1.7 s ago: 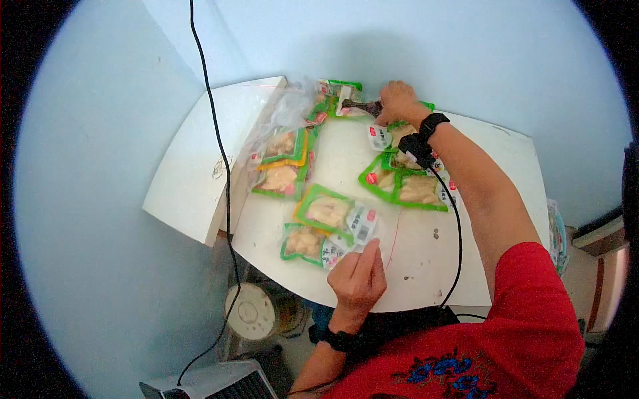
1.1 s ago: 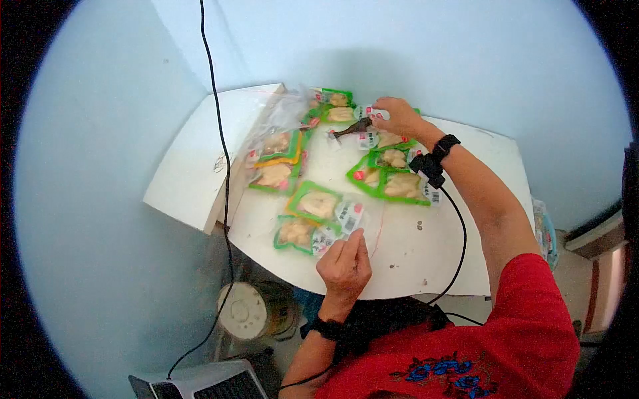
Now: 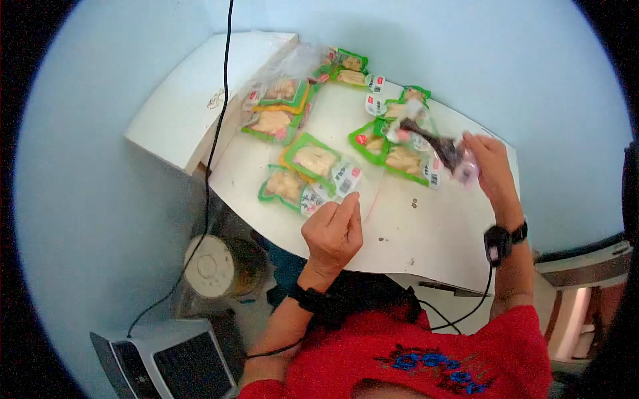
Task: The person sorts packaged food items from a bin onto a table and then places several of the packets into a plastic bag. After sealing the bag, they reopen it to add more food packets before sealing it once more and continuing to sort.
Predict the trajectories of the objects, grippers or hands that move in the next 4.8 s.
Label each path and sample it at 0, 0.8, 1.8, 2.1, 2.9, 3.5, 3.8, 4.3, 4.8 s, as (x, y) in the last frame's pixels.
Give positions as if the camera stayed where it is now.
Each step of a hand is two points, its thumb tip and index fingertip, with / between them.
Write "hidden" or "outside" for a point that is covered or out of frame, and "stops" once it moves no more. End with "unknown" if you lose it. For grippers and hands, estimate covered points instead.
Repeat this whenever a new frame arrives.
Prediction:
dark drumstick packet: (439, 148) (403, 222) (294, 191) (299, 190) (308, 189) (308, 189) (302, 186) (356, 209) (348, 196)
clear zip bag of snack packets: (312, 180) (304, 182) (302, 182) (312, 178) (327, 182) (337, 179) (349, 176) (412, 195) (403, 177)
left hand: (352, 204)/(355, 195) (352, 209)/(353, 195) (361, 214)/(363, 200) (362, 214)/(365, 202) (360, 249)/(374, 227) (344, 241)/(351, 232) (323, 227)/(329, 218) (311, 183)/(313, 170) (294, 188)/(298, 146)
right hand: (466, 134)/(461, 150) (427, 206)/(420, 213) (334, 193)/(334, 197) (340, 199)/(344, 204) (388, 168)/(385, 164) (390, 175)/(383, 167) (393, 165)/(394, 158) (447, 139)/(444, 143) (451, 129)/(439, 139)

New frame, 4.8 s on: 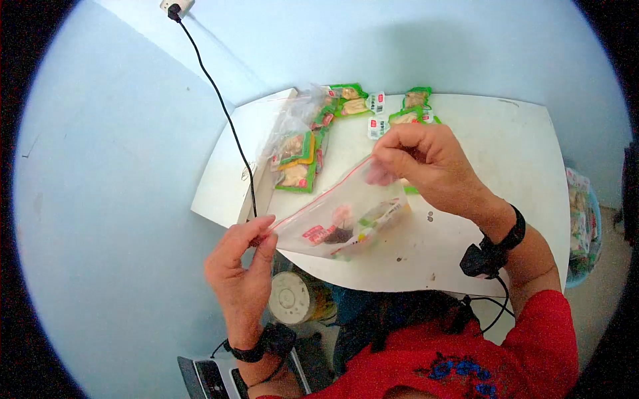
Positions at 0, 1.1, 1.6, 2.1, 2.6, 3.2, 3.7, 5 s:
dark drumstick packet: (334, 231) (338, 232) (335, 233) (337, 232) (350, 231) (355, 231) (364, 240) hidden
clear zip bag of snack packets: (346, 213) (362, 212) (356, 215) (351, 212) (369, 214) (371, 219) (381, 227) (443, 203)
left hand: (272, 241)/(262, 215) (321, 195)/(316, 197) (309, 206)/(302, 204) (283, 227)/(276, 220) (331, 198)/(324, 198) (353, 193)/(352, 202) (372, 209)/(373, 208) (410, 237)/(420, 209)
right hand: (379, 153)/(377, 165) (374, 160)/(380, 166) (364, 176)/(361, 178) (368, 167)/(364, 175) (368, 180)/(359, 169) (402, 242)/(392, 232) (415, 233)/(391, 195) (454, 238)/(446, 202)

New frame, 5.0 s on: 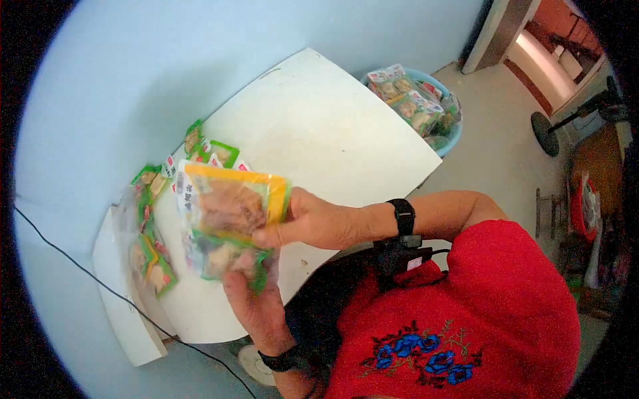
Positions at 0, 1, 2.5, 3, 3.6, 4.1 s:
clear zip bag of snack packets: (232, 221) (458, 97) (398, 87) hidden hidden hidden
clear zip bag with red seal: hidden hidden hidden (118, 237) (122, 256) (147, 190)
left hand: (228, 274)/(228, 239) (307, 229)/(314, 223) (283, 237)/(283, 231) (170, 212)/(165, 204) (158, 220)/(160, 207) (134, 230)/(146, 206)
right hand: (259, 244)/(234, 218) (478, 96)/(468, 87) (410, 110)/(405, 96) (276, 70)/(270, 64) (117, 240)/(115, 237) (164, 170)/(164, 169)

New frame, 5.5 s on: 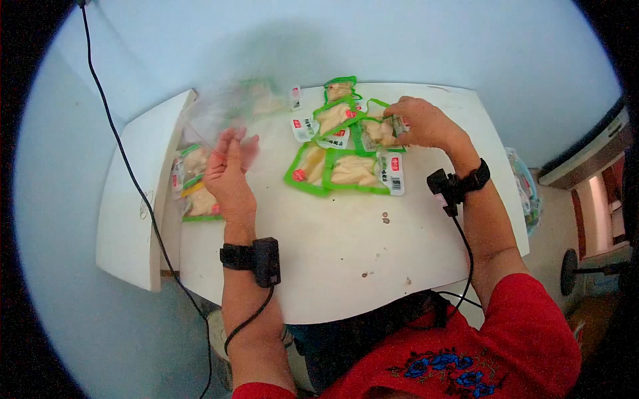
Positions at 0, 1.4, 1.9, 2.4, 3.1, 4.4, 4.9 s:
clear zip bag with red seal: (235, 112) (300, 123) (302, 126) (308, 129) (316, 117) (280, 135) (279, 141)
green packet of pale meat chunks: (383, 132) (409, 129) stops
green chicken feet packet with white header: (329, 119) (329, 119) (329, 119) (329, 119) (329, 119) (347, 123) (348, 119)
left hand: (233, 141)/(232, 130) (303, 153)/(302, 147) (306, 154)/(301, 147) (321, 162)/(321, 153) (315, 160)/(315, 135) (296, 163)/(298, 122) (307, 166)/(311, 122)
right hand: (396, 141)/(389, 118) (341, 137)/(339, 125) (347, 124)/(348, 111) (350, 116)/(350, 128) (355, 107)/(348, 117) (381, 155)/(367, 149) (332, 190)/(322, 184)

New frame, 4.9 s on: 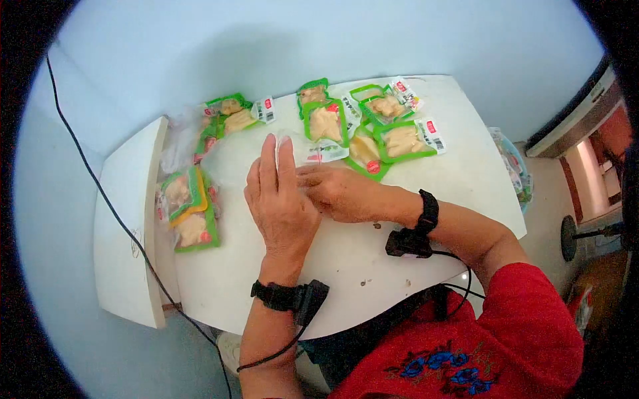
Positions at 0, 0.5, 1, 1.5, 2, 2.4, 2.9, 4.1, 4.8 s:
clear zip bag with red seal: (255, 162) (267, 157) (256, 164) (235, 174) (231, 172) (224, 175) (232, 178) (251, 173) (259, 169)
green packet of pale meat chunks: (390, 104) (388, 105) (398, 77) (329, 157) (257, 173) (231, 181) (229, 183) (235, 187) (242, 184)
left hand: (288, 185)/(284, 140) (288, 193)/(282, 139) (291, 189)/(273, 140) (287, 188)/(260, 139) (303, 192)/(277, 142) (306, 199)/(276, 142) (311, 180)/(285, 149) (283, 179)/(277, 151) (286, 184)/(284, 151)
right hand: (317, 203)/(306, 198) (403, 92)/(411, 71) (411, 66)/(415, 68) (350, 138)/(341, 130) (308, 166)/(295, 158) (273, 179)/(269, 172) (283, 188)/(274, 183) (300, 181)/(296, 178) (336, 127)/(331, 102)

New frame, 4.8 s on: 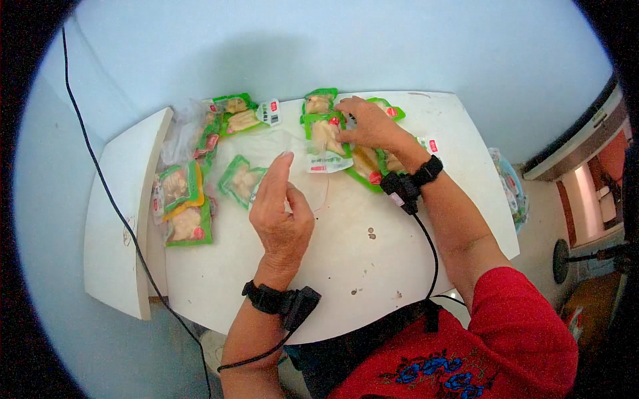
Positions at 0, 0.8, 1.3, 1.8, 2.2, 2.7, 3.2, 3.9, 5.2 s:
clear zip bag with red seal: (262, 170) (256, 171) (257, 171) (253, 173) (243, 177) (240, 184) (235, 183) (228, 185) (264, 175)
green packet of pale meat chunks: (244, 182) (241, 183) (240, 184) (237, 185) (236, 191) (232, 195) (231, 197) (227, 200) (241, 186)
green packet of pale meat chunks: (319, 104) (335, 101) (323, 120) (327, 125) (334, 121) (364, 92) (350, 170) (256, 158) (266, 157)
green chicken feet packet with white header: (327, 141) (316, 168) stops
left hand: (286, 186)/(288, 153) (282, 187)/(285, 152) (283, 188)/(286, 152) (286, 187)/(285, 153) (293, 189)/(291, 155) (290, 190)/(282, 151) (293, 191)/(279, 145) (297, 187)/(282, 145) (304, 186)/(301, 179)
right hand: (339, 135)/(337, 111) (349, 103)/(349, 92) (351, 122)/(338, 118) (336, 144)/(358, 128) (339, 136)/(355, 113) (373, 94)/(370, 86) (363, 166)/(353, 162) (281, 182)/(267, 164) (419, 163)/(429, 126)

